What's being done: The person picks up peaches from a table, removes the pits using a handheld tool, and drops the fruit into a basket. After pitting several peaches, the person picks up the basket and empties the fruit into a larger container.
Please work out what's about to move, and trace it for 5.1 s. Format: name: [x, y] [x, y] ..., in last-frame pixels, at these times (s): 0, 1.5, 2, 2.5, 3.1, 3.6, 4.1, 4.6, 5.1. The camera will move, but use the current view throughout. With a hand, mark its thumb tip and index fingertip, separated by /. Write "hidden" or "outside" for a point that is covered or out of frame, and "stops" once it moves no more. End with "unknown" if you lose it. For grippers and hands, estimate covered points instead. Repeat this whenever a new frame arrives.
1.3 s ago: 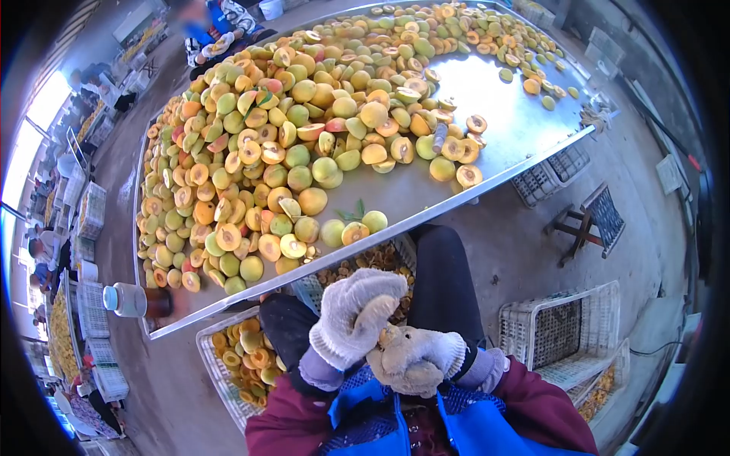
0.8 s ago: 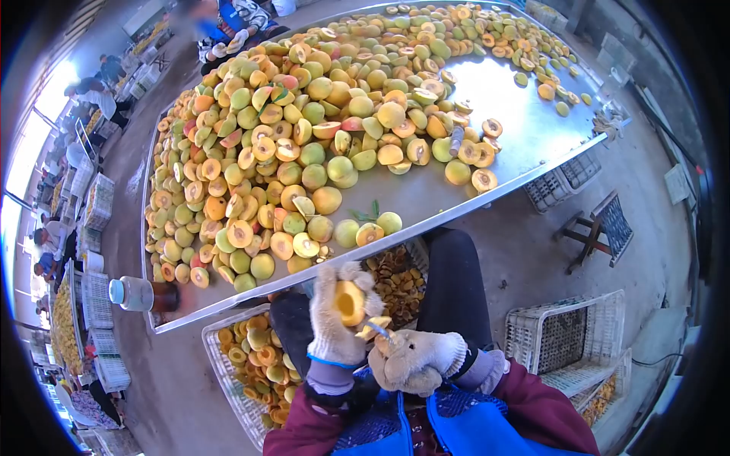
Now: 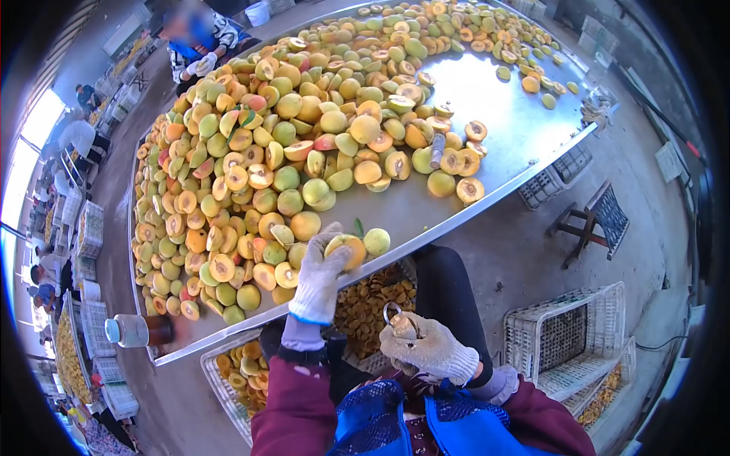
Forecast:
metal pitting tool: [400, 323] [380, 352] [393, 356] [405, 367] [391, 374] [379, 380] [361, 369] [362, 367] [366, 341]
orange-yellow peach half: [346, 251] [369, 336] [384, 341] hidden hidden [380, 366] hidden hidden hidden
left hand: [349, 249]/[342, 233] [341, 329]/[365, 308] [370, 324]/[380, 304] [397, 349]/[397, 322] [401, 343]/[402, 326] [348, 346]/[388, 339] [243, 367]/[244, 366] [328, 347]/[322, 326] [356, 325]/[353, 314]
right hand: [382, 346]/[386, 338] [364, 379]/[367, 364] [372, 383]/[381, 382] [381, 394]/[396, 399] [385, 408]/[382, 407] [390, 422]/[381, 421] [365, 400]/[382, 403] [356, 386]/[364, 385] [367, 361]/[374, 338]

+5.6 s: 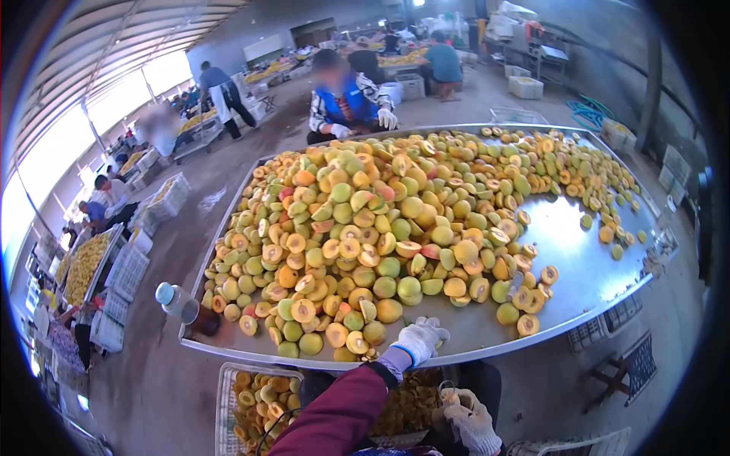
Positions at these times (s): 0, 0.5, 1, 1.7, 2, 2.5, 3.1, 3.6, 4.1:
metal pitting tool: [448, 394] [429, 402] [422, 414] [437, 429] [427, 441] [398, 435] [414, 414] [412, 415] [403, 423]
pale green peach half: [437, 340] [415, 370] [419, 396] [435, 419] [444, 430] hidden hidden hidden hidden
pale green peach half: [403, 348] [403, 348] [403, 348] [403, 348] [403, 348] [403, 348] [410, 346] [399, 388] [382, 401]
left hand: [433, 350]/[444, 338] [402, 348]/[429, 350] [404, 388]/[425, 377] [449, 406]/[450, 392] [446, 432]/[457, 416] [311, 375]/[306, 370] [414, 339]/[422, 337] [381, 367]/[406, 361] [371, 374]/[399, 386]
right hand: [447, 404]/[447, 394] [418, 420]/[430, 399] [408, 428]/[427, 414] [424, 437]/[416, 454] [427, 448]/outside [392, 450]/[393, 454] [405, 424]/[414, 427] [396, 428]/[416, 421] [388, 434]/[411, 427]

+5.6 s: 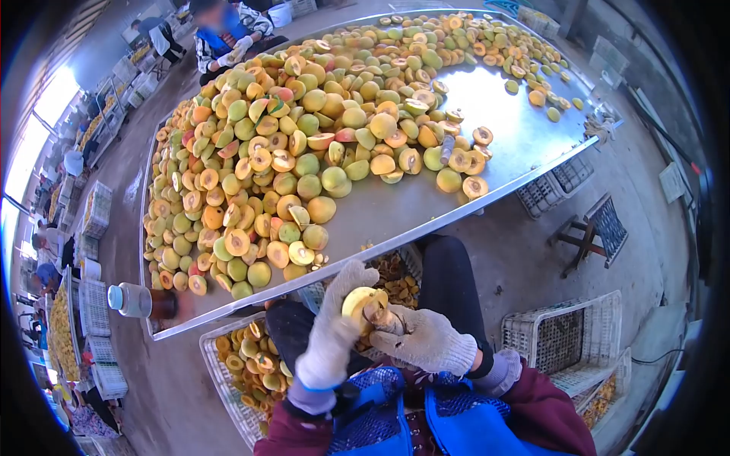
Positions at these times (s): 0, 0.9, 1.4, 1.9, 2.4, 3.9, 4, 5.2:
metal pitting tool: [382, 317] [394, 324] [401, 328] hidden hidden [361, 333] [358, 335] [360, 350]
pale green peach half: [363, 306] [384, 308] [384, 308] [383, 322] [369, 327] [343, 325] [338, 327] [263, 349]
left hand: [340, 317]/[359, 270] [401, 295]/[403, 277] [403, 297]/[403, 280] [411, 321]/[417, 295] [397, 313]/[404, 293] [324, 296]/[358, 290] [324, 297]/[358, 292] [249, 330]/[269, 316]
right hand: [371, 342]/[378, 329] [389, 340]/[393, 364] [394, 349]/[393, 367] [394, 356]/[389, 371] [391, 356]/[388, 374] [358, 365]/[361, 380] [355, 366]/[358, 381] [354, 383]/[366, 387]

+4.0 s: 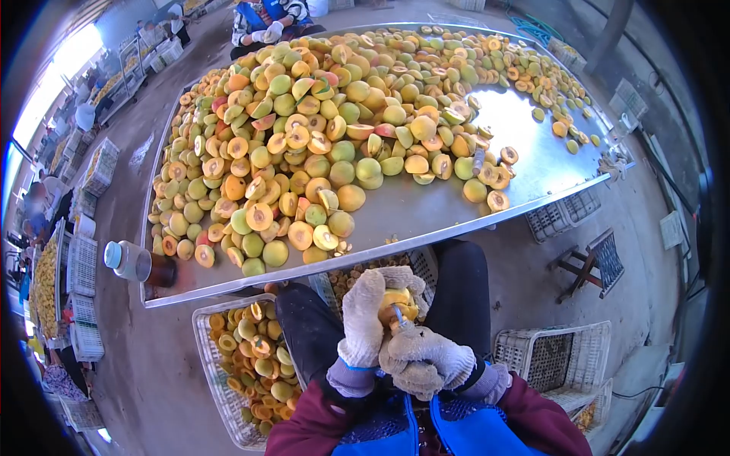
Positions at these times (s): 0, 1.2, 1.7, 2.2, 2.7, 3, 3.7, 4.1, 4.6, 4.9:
metal pitting tool: [399, 320] [398, 336] [371, 339] [347, 304] [355, 247] [355, 248] [354, 246] [352, 246] [346, 248] [345, 249]
pale green peach half: [398, 306] [300, 324] hidden hidden hidden hidden hidden hidden hidden hidden
left hand: [374, 277]/[403, 277] [272, 307]/[293, 295] [276, 387]/[268, 386] [266, 348]/[254, 345] [246, 378]/[227, 376] [245, 346]/[234, 342] [285, 369]/[270, 362] [281, 405]/[257, 404] [276, 378]/[258, 373] [305, 391]/[290, 381]
right hand: [393, 351]/[392, 368] [389, 369]/[395, 376] [363, 369]/[371, 368] [342, 327]/[354, 334] [349, 261]/[357, 269] [350, 262]/[358, 268] [352, 260]/[359, 268] [348, 255]/[358, 265] [342, 258]/[352, 268] [341, 263]/[352, 270]

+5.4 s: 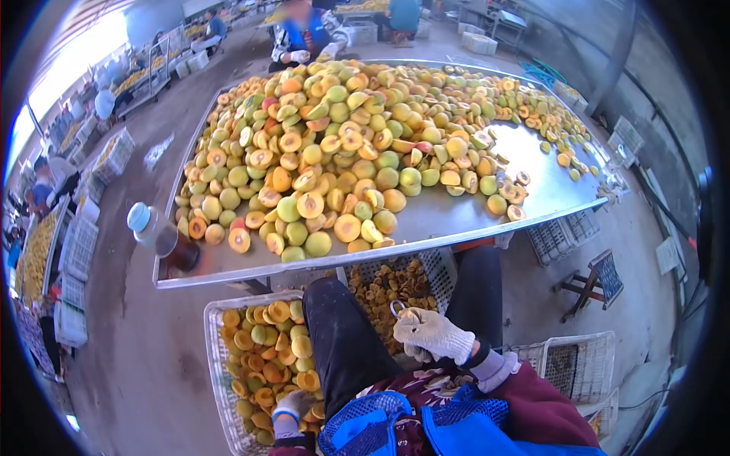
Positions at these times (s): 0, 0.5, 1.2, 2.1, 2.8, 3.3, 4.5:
metal pitting tool: [405, 313] [429, 320] [481, 274] [491, 261] [475, 265] [473, 267] [480, 279]
large orange peach half: [394, 201] [394, 201] [394, 201] [396, 204] [437, 235] [454, 264] [454, 267]
left hand: [313, 397]/[306, 388] [381, 244]/[379, 229] [413, 246]/[414, 238] [405, 213]/[399, 190] [442, 203]/[443, 213] [457, 230]/[462, 236] [480, 250]/[470, 241]
right hand: [395, 333]/[405, 333] [424, 333]/[425, 327] [474, 284]/[472, 283] [483, 269]/[479, 271] [473, 275]/[472, 269] [467, 280]/[477, 275] [482, 296]/[491, 312]

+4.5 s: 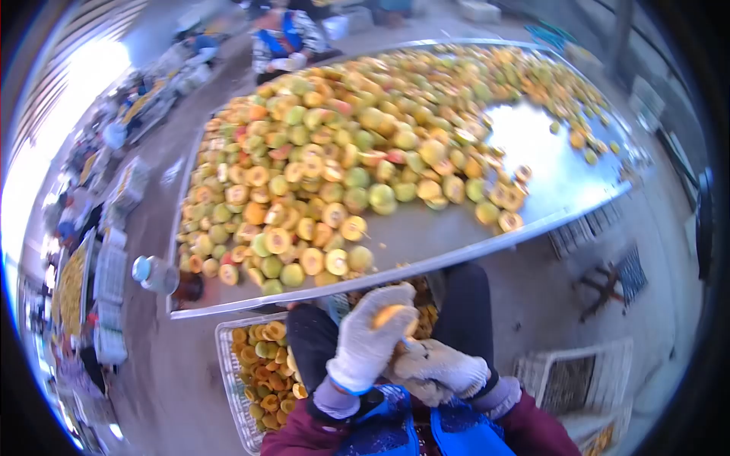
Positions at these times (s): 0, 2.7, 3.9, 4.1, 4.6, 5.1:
metal pitting tool: [405, 347] hidden [404, 337] [399, 328] [400, 330] [405, 326]
large orange peach half: [395, 318] hidden [336, 323] hidden hidden hidden
yellow-green peach half: [360, 259] [360, 259] [360, 259] [360, 259] [371, 250] [379, 302]

